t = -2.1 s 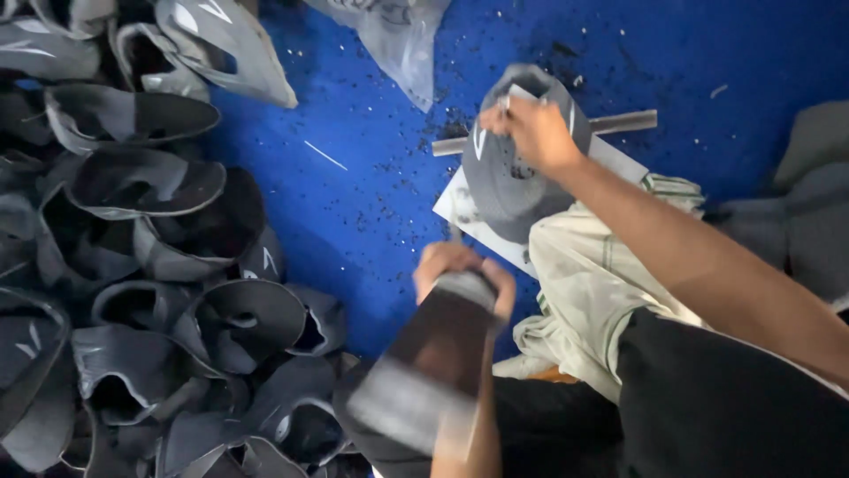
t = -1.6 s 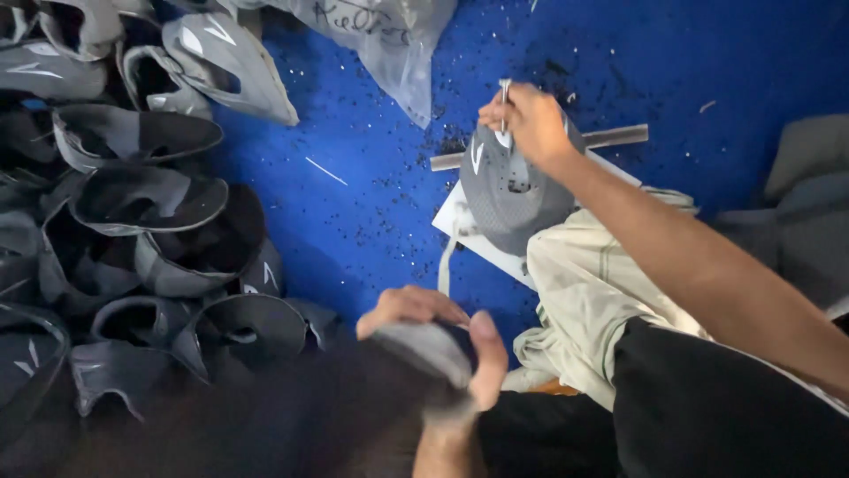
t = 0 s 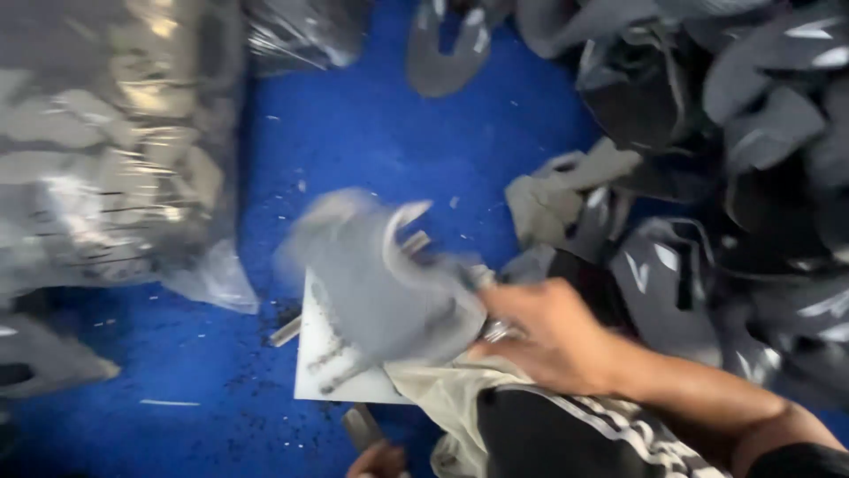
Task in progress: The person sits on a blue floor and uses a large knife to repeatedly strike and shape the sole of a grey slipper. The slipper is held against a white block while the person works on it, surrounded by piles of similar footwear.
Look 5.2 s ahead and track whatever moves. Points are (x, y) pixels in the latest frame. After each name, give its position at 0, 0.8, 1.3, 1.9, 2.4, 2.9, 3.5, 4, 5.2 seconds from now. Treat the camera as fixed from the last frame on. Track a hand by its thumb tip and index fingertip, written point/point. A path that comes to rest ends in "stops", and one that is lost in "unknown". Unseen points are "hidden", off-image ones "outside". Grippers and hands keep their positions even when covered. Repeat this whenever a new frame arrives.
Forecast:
large flat knife with cloth-wrapped handle: hidden outside outside outside outside outside outside (292, 419) (303, 419)
small metal hole punch: (494, 325) hidden hidden (349, 310) (356, 335) (349, 297) (340, 288) (346, 287) (336, 254)
grey shoe upper with white markings: hidden (277, 259) (344, 325) stops
right hand: (471, 344)/(462, 304) (310, 252)/(271, 229) (419, 342)/(378, 323) (348, 315)/(344, 319) (362, 337)/(336, 337) (344, 302)/(342, 307) (334, 287)/(331, 293) (346, 291)/(336, 294) (328, 258)/(324, 262)

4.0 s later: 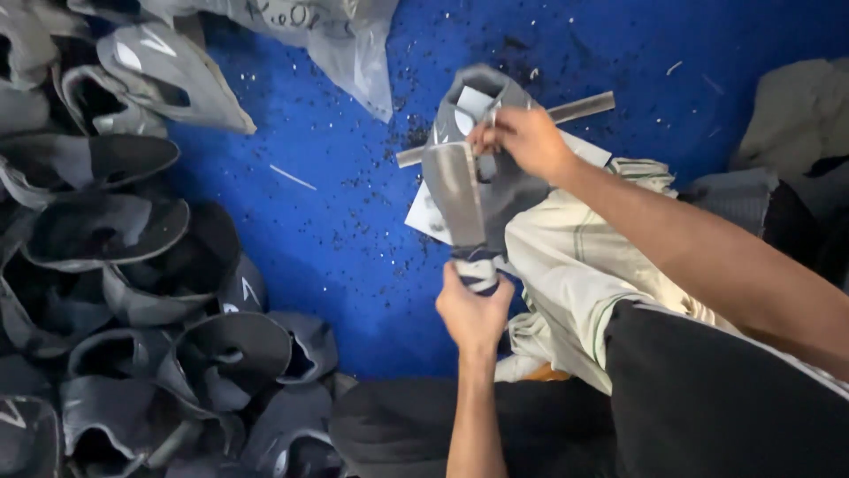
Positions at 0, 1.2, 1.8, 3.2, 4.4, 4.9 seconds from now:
large flat knife with cloth-wrapped handle: (467, 239) (446, 242) (365, 447) (448, 226) (442, 207) (467, 321)
small metal hole punch: (492, 122) (498, 76) (447, 155) hidden hidden (642, 112)
left hand: (502, 269)/(472, 258) (484, 268)/(456, 258) (445, 340)/(408, 347) (474, 261)/(447, 254) (463, 251)/(436, 249) (431, 237)/(399, 225)
right hand: (490, 126)/(477, 127) (487, 78)/(480, 81) (454, 168)/(444, 168) (460, 159)/(443, 152) (459, 129)/(434, 119) (643, 98)/(622, 111)

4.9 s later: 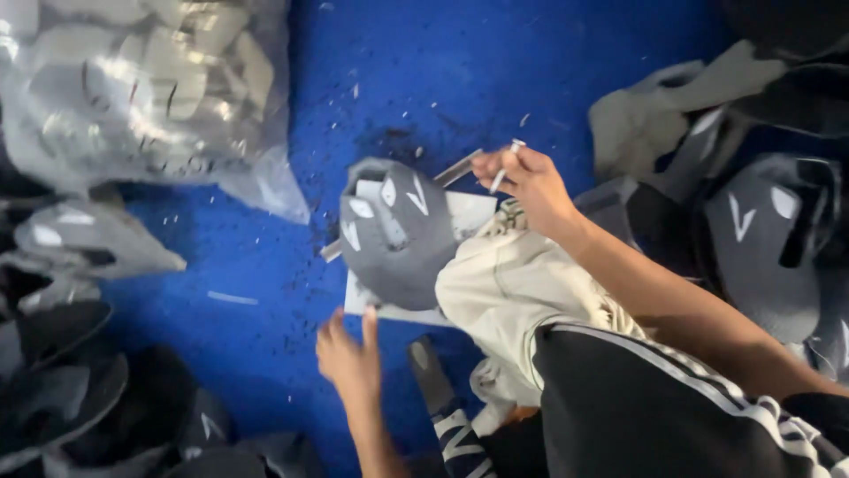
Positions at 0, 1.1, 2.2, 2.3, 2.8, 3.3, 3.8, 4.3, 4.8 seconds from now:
large flat knife with cloth-wrapped handle: (447, 412) (447, 412) (447, 412) (447, 412) (447, 412) (447, 412) (397, 390) (406, 320) (397, 441)
small metal hole punch: (505, 166) (527, 195) (442, 236) (421, 197) (419, 201) (417, 205) (392, 220) (405, 214) (398, 231)
grey shoe upper with white markings: (395, 232) (669, 111) hidden hidden hidden hidden hidden hidden hidden
grey shoe upper with white markings: hidden hidden (368, 302) (348, 247) (370, 246) stops
olive-grey fabric piece: (643, 119) (297, 325) (74, 475) stops
left hand: (374, 317)/(343, 315) (341, 345)/(322, 328) (352, 296)/(344, 287) (329, 260)/(323, 253) (401, 315)/(396, 277) (454, 367)/(411, 340) (457, 428)/(391, 402) (443, 343)/(417, 344) (420, 358)/(391, 356)
right hand: (502, 156)/(491, 169) (523, 212)/(507, 190) (424, 263)/(408, 237) (405, 225)/(412, 203) (473, 247)/(421, 238) (413, 219)/(410, 218) (395, 230)/(393, 232) (401, 222)/(394, 221) (397, 226)/(384, 231)

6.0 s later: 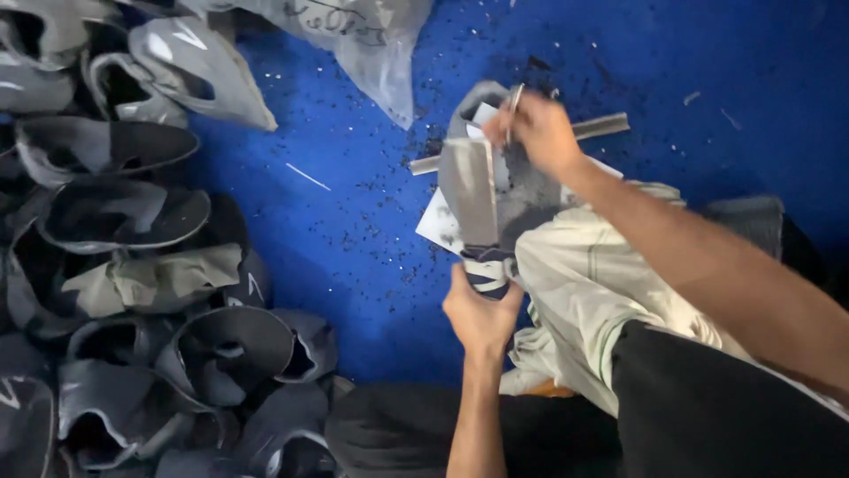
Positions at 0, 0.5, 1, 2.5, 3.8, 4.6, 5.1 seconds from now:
large flat knife with cloth-wrapped handle: (480, 236) (471, 249) (387, 476) (375, 384) (481, 358) stops
small metal hole punch: (512, 114) (521, 102) (478, 162) (484, 105) (668, 144) outside hidden
grey shoe upper with white markings: (507, 173) (507, 173) (507, 173) (507, 173) (514, 144) outside hidden
left hand: (512, 272)/(480, 262) (503, 277)/(472, 261) (465, 382)/(425, 381) (484, 298)/(452, 301) (466, 146)/(454, 147) unknown
right hand: (511, 125)/(495, 119) (514, 110)/(503, 107) (473, 162)/(467, 165) (477, 112)/(472, 116) (658, 147)/(648, 139) outside (667, 305)/(665, 250)

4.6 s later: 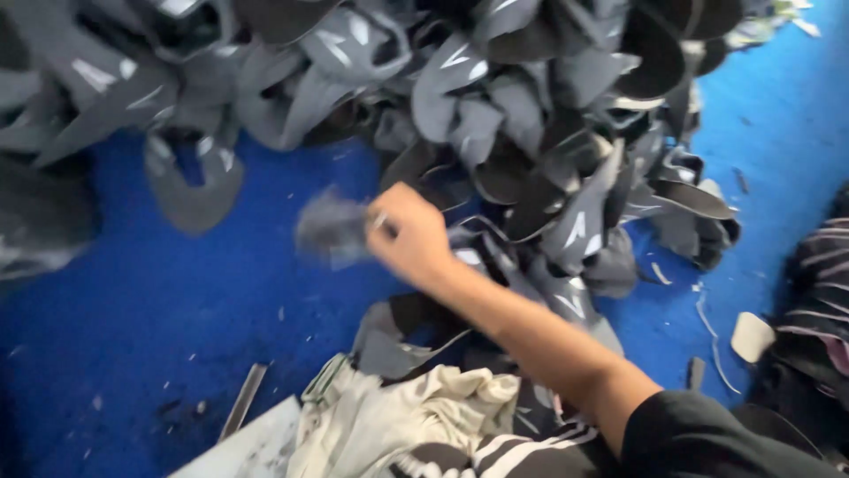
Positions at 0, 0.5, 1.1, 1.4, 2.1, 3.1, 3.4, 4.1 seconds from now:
small metal hole punch: (382, 223) hidden hidden hidden hidden (217, 474) outside (201, 460)
right hand: (374, 227)/(371, 218) outside outside (229, 456)/outside (268, 438)/(239, 448) outside outside (198, 467)/(201, 471)

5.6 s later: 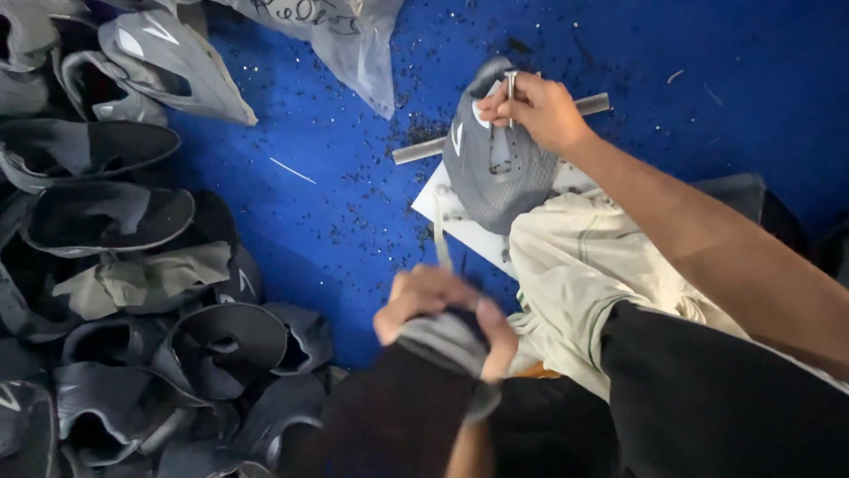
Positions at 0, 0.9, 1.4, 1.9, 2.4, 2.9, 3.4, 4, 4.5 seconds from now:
large flat knife with cloth-wrapped handle: (411, 392) (468, 244) (394, 438) (354, 406) (355, 333) (418, 253) (447, 234) (445, 291) (479, 340)
small metal hole punch: (511, 100) (546, 39) (477, 137) (479, 124) (479, 110) (485, 92) (488, 67) (514, 67) (686, 142)
grey shoe upper with white markings: (500, 149) (500, 149) (500, 149) (500, 149) (500, 149) (500, 149) (500, 149) (500, 149) (512, 119)
left hand: (496, 286)/(467, 291) (499, 276)/(472, 268) (463, 347)/(415, 344) (474, 306)/(423, 302) (482, 305)/(441, 301) (485, 278)/(449, 270) (486, 268)/(458, 261) (482, 327)/(443, 312) (464, 123)/(448, 128)
right hand: (503, 105)/(492, 107) (526, 48)/(518, 57) (474, 147)/(466, 150) (473, 129)/(465, 134) (473, 108)/(466, 117) (476, 89)/(470, 99) (476, 85)/(469, 88) (517, 69)/(499, 78) (665, 164)/(655, 147)

